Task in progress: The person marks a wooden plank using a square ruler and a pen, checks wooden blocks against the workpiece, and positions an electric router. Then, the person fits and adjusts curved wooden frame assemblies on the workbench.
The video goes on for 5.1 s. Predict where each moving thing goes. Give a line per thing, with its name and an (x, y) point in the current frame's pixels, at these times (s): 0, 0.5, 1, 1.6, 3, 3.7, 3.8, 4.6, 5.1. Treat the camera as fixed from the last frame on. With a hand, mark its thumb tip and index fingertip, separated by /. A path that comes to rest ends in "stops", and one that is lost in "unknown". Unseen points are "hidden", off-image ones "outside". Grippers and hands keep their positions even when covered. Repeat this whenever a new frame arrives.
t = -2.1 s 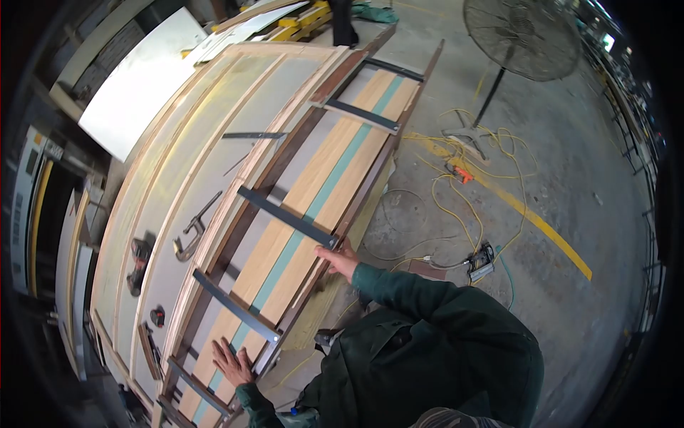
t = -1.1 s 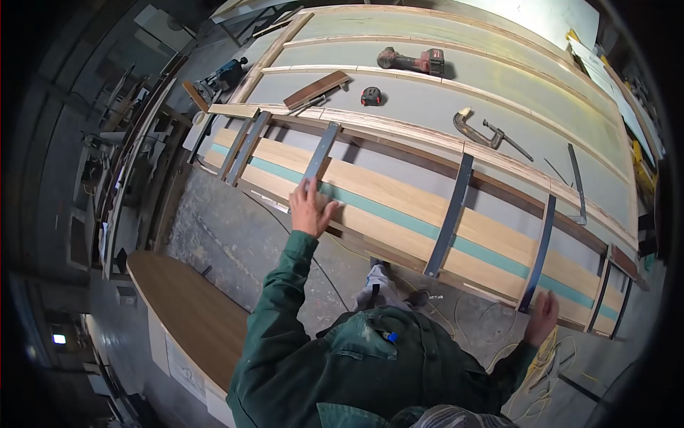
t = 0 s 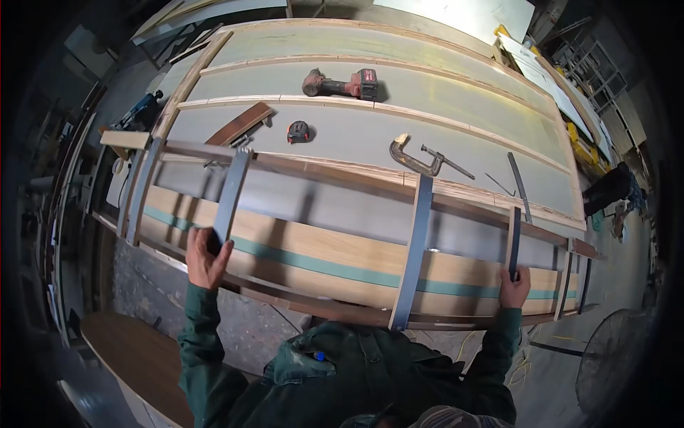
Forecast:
ladder-like wooden frame with dark crossbars: (415, 248) (439, 212) (428, 179) (506, 208) stops
long wooden plank with teal stripe: (369, 276) (369, 276) (369, 276) (369, 276) (369, 276) (416, 290) (407, 295) (426, 297) (432, 304)
short dark brown wooden board: (239, 124) (239, 124) (239, 124) (226, 138) (483, 413) (546, 377) (549, 373) (567, 316) (562, 314)
left hand: (230, 243)/(213, 231) (234, 197)/(217, 184) (263, 176)/(249, 168) (224, 169)/(211, 152) (473, 416)/(499, 408) (552, 301)/(539, 293) (550, 298)/(538, 294) (572, 284)/(560, 281) (566, 289)/(552, 288)
right hand: (505, 269)/(511, 269) (525, 240)/(530, 247) (506, 203)/(515, 210) (442, 286)/(456, 267) outside/(488, 422) (544, 400)/(543, 394) (549, 396)/(546, 391) (576, 321)/(572, 316) (571, 317)/(563, 313)

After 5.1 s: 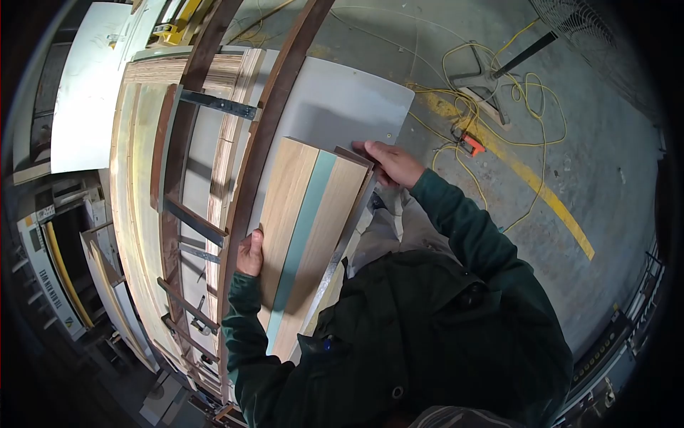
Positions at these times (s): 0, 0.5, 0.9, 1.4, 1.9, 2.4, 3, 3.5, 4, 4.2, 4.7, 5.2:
long wooden plank with teal stripe: (273, 334) (279, 331) (289, 316) (296, 305) (285, 332) (245, 401) stops
left hand: (256, 230)/(263, 239) (266, 229)/(272, 237) (273, 233)/(278, 232) (273, 234)/(278, 226) (286, 261)/(260, 251) (288, 270)/(258, 265) (291, 284)/(260, 281) (353, 330)/(336, 337) (428, 306)/(432, 303) (398, 341)/(400, 338) (313, 424)/(308, 424) outside
right hand: (365, 147)/(353, 156) (364, 140)/(348, 156) (347, 171)/(345, 153) (348, 171)/(346, 156) (348, 174)/(343, 141) (302, 223)/(274, 193) (297, 217)/(273, 186) (299, 316)/(268, 313) (267, 347)/(245, 348) (260, 356)/(240, 355) (251, 381)/(235, 380) (271, 415)/(260, 418)

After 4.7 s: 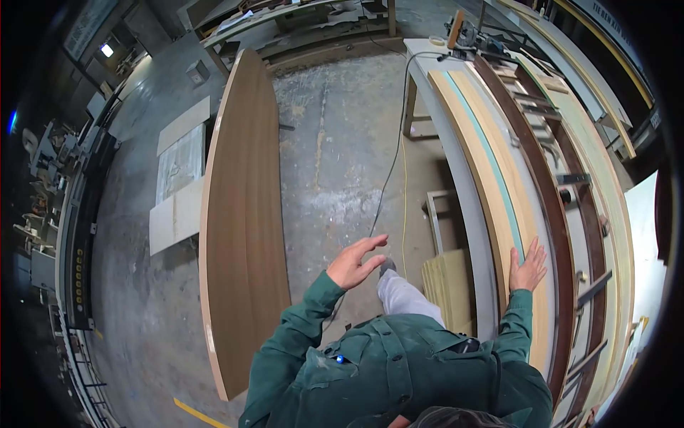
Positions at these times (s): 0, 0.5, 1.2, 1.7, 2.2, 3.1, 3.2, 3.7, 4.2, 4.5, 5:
left hand: (383, 260)/(385, 237) (323, 15)/(345, 23) outside outside outside (392, 17)/(402, 21) (386, 24)/(395, 28) (361, 13)/(365, 15) (348, 6)/(349, 8) outside outside
right hand: (514, 252)/(536, 238) (419, 118)/(433, 96) (367, 96)/(379, 94) (386, 54)/(394, 54) (390, 41)/(400, 46) (389, 48)/(395, 53) (389, 41)/(392, 46) (371, 25)/(376, 28) (360, 17)/(362, 20) (360, 5)/(361, 7) outside

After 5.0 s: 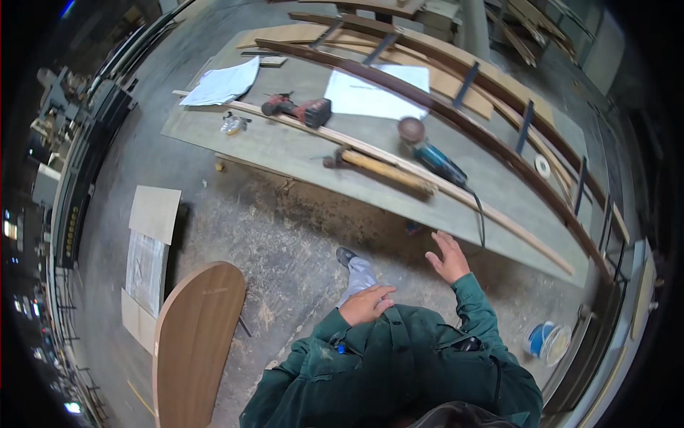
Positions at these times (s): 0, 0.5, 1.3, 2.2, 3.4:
left hand: (391, 305)/(394, 288) (332, 233)/(332, 218) (282, 244)/(278, 239) (253, 281)/(250, 284) outside
right hand: (429, 255)/(435, 235) (357, 180)/(354, 157) (279, 198)/(265, 186) (259, 241)/(253, 241) (242, 354)/(241, 351)

